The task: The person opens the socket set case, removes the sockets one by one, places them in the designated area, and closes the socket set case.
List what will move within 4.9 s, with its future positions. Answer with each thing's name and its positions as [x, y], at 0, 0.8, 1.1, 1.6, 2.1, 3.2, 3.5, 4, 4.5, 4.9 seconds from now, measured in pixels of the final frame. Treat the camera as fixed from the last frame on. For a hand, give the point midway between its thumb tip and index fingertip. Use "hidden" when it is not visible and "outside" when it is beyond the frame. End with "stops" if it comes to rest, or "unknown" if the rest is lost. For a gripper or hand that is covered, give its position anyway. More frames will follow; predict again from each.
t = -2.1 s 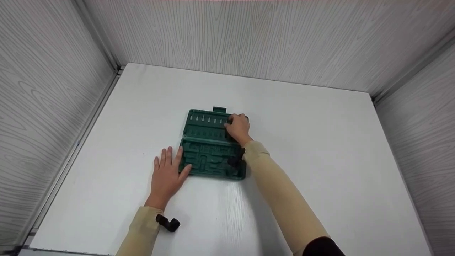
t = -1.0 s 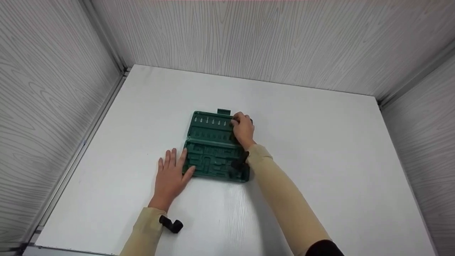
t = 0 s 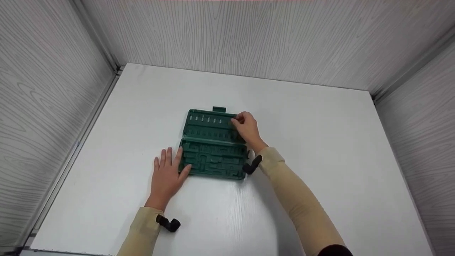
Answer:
small metal bit socket: [235, 118] [246, 129] [254, 135] [264, 149] [267, 156] [266, 159] [266, 159] hidden hidden hidden
right hand: [231, 116] [241, 127] [249, 133] [260, 147] [264, 155] [265, 147] [259, 146] [244, 139] [227, 129] [223, 122]

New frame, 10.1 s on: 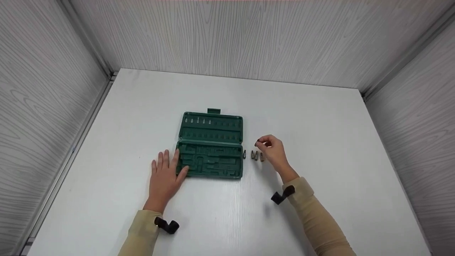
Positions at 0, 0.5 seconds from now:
small metal bit socket: [257, 142] [269, 156]
right hand: [254, 139] [264, 153]

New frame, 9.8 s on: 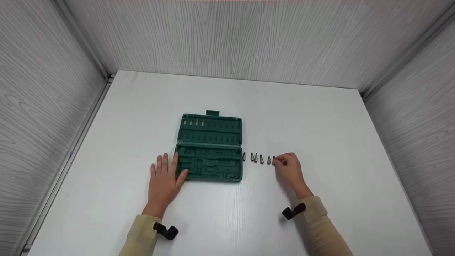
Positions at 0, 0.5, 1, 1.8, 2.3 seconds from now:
right hand: [272, 157] [274, 155] [271, 150] [238, 140] [223, 132]

